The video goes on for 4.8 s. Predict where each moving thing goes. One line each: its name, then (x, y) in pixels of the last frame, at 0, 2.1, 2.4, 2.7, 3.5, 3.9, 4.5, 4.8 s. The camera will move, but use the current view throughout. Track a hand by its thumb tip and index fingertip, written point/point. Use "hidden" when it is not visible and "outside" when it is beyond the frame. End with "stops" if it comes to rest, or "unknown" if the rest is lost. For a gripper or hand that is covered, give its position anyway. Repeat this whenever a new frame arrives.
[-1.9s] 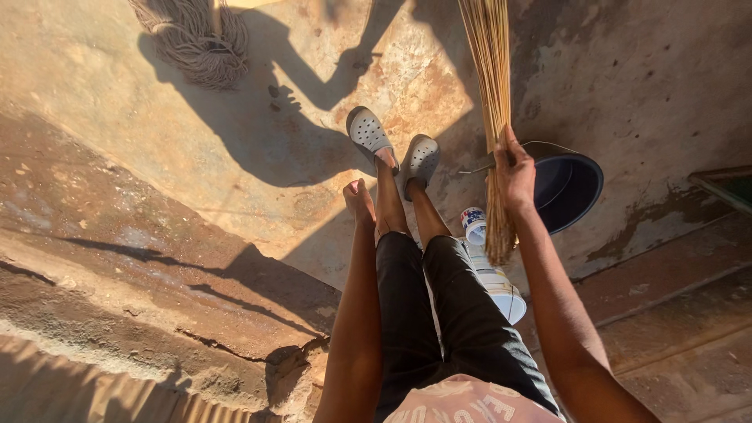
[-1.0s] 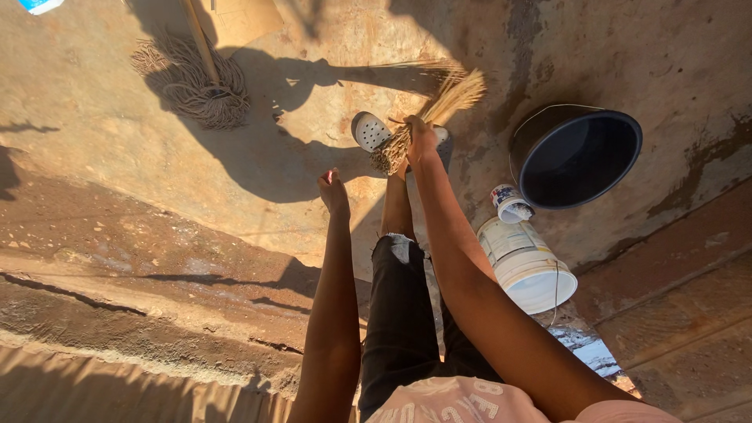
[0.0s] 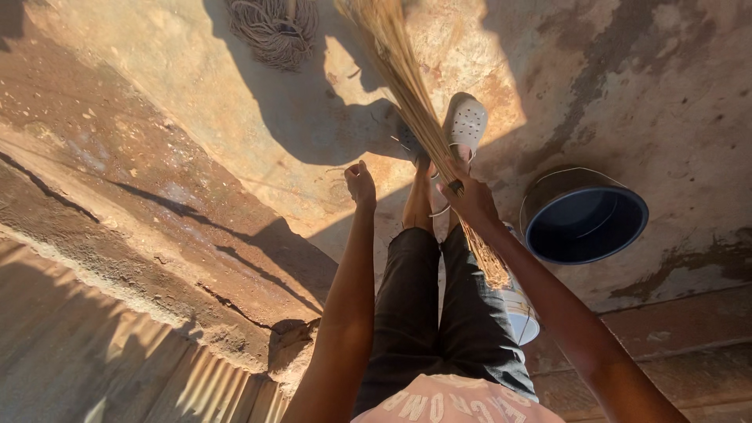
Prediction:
long brown stick broom with black tie: (421, 118) outside (253, 2) (240, 34) (190, 96) (299, 47) outside outside
lime green plastic basket: hidden hidden hidden outside (286, 107) stops
brown cardboard piece: outside outside outside outside outside outside outside (385, 6)
left hand: (362, 162)/(359, 167) (349, 35)/(344, 33) (348, 54)/(340, 55) (334, 73)/(328, 81) (285, 114)/(281, 119) (330, 75)/(344, 70) (372, 12)/(366, 11) outside

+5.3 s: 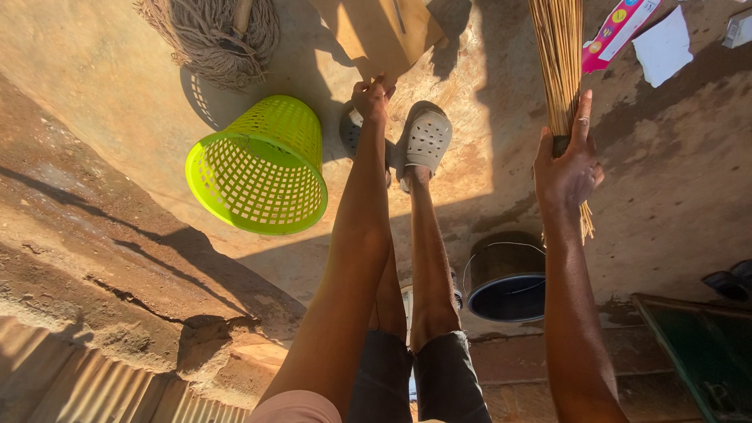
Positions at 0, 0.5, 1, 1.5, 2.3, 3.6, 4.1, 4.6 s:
long brown stick broom with black tie: (562, 71) (562, 111) (580, 105) (596, 130) (584, 155) (401, 184) (380, 208) (355, 219)
brown cardboard piece: (382, 29) (397, 36) (417, 22) (440, 48) (431, 61) (288, 239) (266, 229) (242, 360)
small yellow packet: hidden hidden hidden hidden hidden (334, 140) (300, 100) (300, 100)
left hand: (383, 66)/(373, 76) (389, 52)/(379, 55) (398, 63)/(389, 56) (409, 62)/(406, 63) (412, 68)/(407, 64) (284, 207)/(288, 198) (266, 195)/(272, 187) (269, 244)/(280, 234)
right hand: (546, 133)/(586, 96) (555, 185)/(589, 151) (566, 201)/(607, 173) (583, 174)/(620, 141) (604, 240)/(630, 209) (424, 253)/(445, 227) (400, 266)/(422, 240) (362, 272)/(390, 233)

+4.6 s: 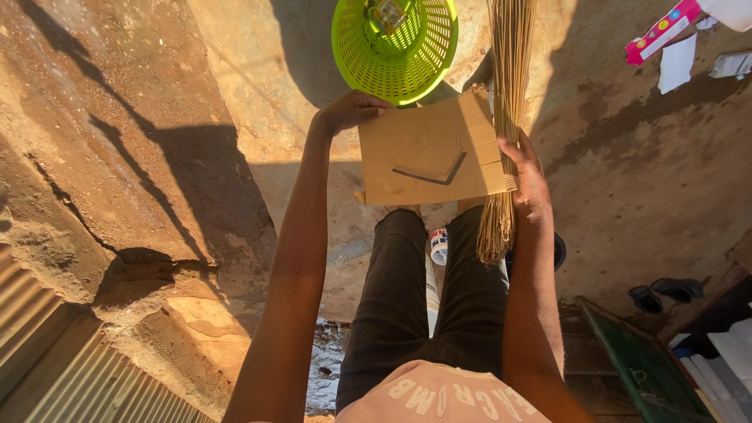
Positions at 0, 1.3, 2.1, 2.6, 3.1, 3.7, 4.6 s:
long brown stick broom with black tie: (509, 94) (625, 208) outside outside outside outside (652, 45)
brown cardboard piece: (431, 150) (499, 142) (533, 173) (554, 169) (592, 129) (539, 55) outside
left hand: (384, 113)/(395, 109) (492, 156)/(482, 146) (529, 187)/(519, 176) (542, 178)/(522, 155) (599, 149)/(589, 149) (524, 78)/(521, 55) (496, 41)/(495, 18)
right hand: (508, 141)/(519, 127) (610, 231)/(612, 212) (749, 176)/outside outside (666, 162)/(693, 142) (667, 128)/(693, 115) (584, 130)/(596, 133)

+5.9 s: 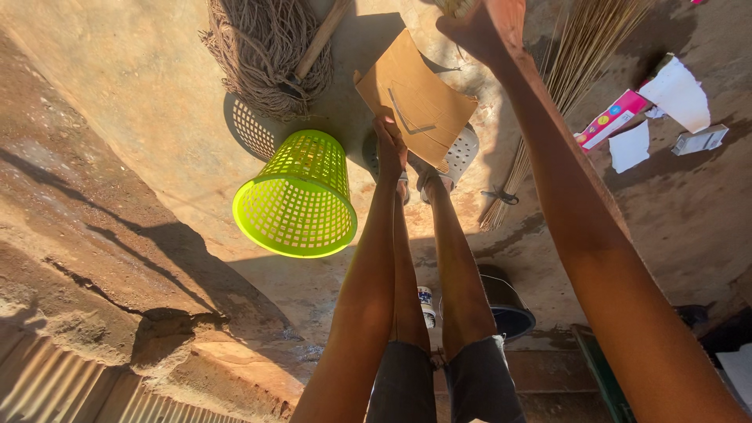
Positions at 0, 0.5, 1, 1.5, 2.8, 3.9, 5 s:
brown cardboard piece: (415, 100) (435, 88) (432, 62) (421, 75) (440, 74) (439, 86) (436, 140)
short pale straw hand broom: (452, 6) (627, 52) (521, 57) (502, 126) (522, 116) (562, 125) (507, 202)
left hand: (400, 134)/(393, 123) (425, 121)/(404, 115) (426, 92)/(406, 86) (434, 114)/(420, 93) (433, 87)/(421, 72) (388, 75)/(393, 64) (433, 164)/(427, 156)
right hand: (451, 20)/outside (602, 100)/(649, 66) (513, 110)/(545, 69) (509, 206)/(534, 169) (521, 181)/(537, 143) (539, 164)/(576, 128) (522, 288)/(539, 264)

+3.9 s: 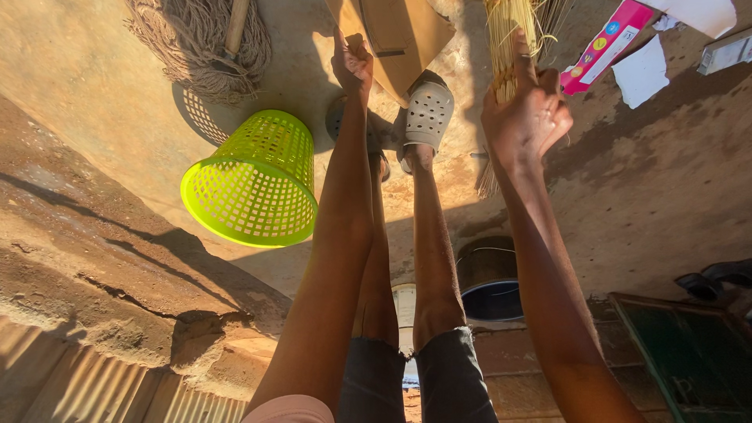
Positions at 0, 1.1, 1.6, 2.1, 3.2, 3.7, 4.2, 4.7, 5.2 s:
lime green plastic basket: (253, 181) (253, 181) (253, 181) (253, 181) (253, 181) (253, 181) (253, 181) (276, 177) (380, 254)
brown cardboard piece: (394, 35) (389, 113) (346, 215) (254, 256) (249, 229) (255, 181) (253, 176) (254, 176) (351, 240)
short pale straw hand broom: (512, 41) (443, 204) (372, 383) (251, 401) (267, 294) (267, 239) (283, 212) (288, 215) (410, 286)
small yellow packet: hidden (260, 161) (260, 161) (260, 161) (260, 161) (260, 161) (260, 161) (275, 136) hidden
left hand: (336, 31)/(341, 19) (398, 121)/(392, 113) (374, 195)/(364, 186) (293, 235)/(283, 226) (270, 208)/(258, 194) (255, 170)/(242, 151) (255, 163)/(237, 147) (259, 176)/(252, 161) (325, 211)/(323, 192)
right hand: (497, 93)/(527, 40) (497, 236)/(509, 205) (479, 345)/(476, 318) (361, 357)/(349, 328) (344, 286)/(363, 253) (348, 211)/(336, 211) (350, 172)/(334, 179) (357, 180)/(350, 178) (475, 249)/(443, 226)

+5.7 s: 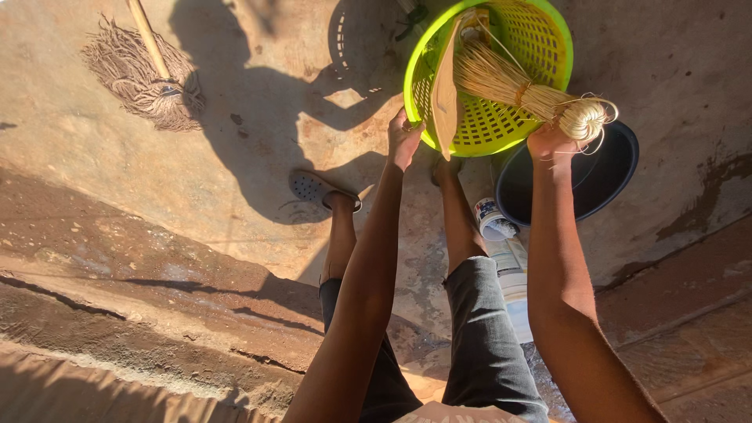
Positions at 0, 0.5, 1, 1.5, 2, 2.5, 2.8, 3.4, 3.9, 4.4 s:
long brown stick broom with black tie: (157, 93) (157, 93) (157, 93) (157, 93) (418, 12) (412, 47) outside outside outside outside
lime green plastic basket: (488, 73) (619, 41) (619, 32) outside stops
brown cardboard piece: (447, 88) (578, 43) (601, 13) outside stops
short pale straw hand broom: (531, 94) (667, 45) (659, 33) (671, 25) stops
left hand: (425, 123)/(418, 103) (521, 57)/(521, 31) (484, 24)/(455, 25) (445, 25)/(415, 17) (455, 87)/(446, 67) (526, 153)/(500, 135) (457, 138)/(435, 128) (451, 73)/(436, 74) (466, 19)/(449, 17) outside
right hand: (602, 112)/(564, 86) (703, 80)/(670, 45) (707, 88)/(671, 50) (693, 181)/(686, 176) (541, 70)/(602, 42) (491, 116)/(462, 86) (528, 9)/outside outside outside outside

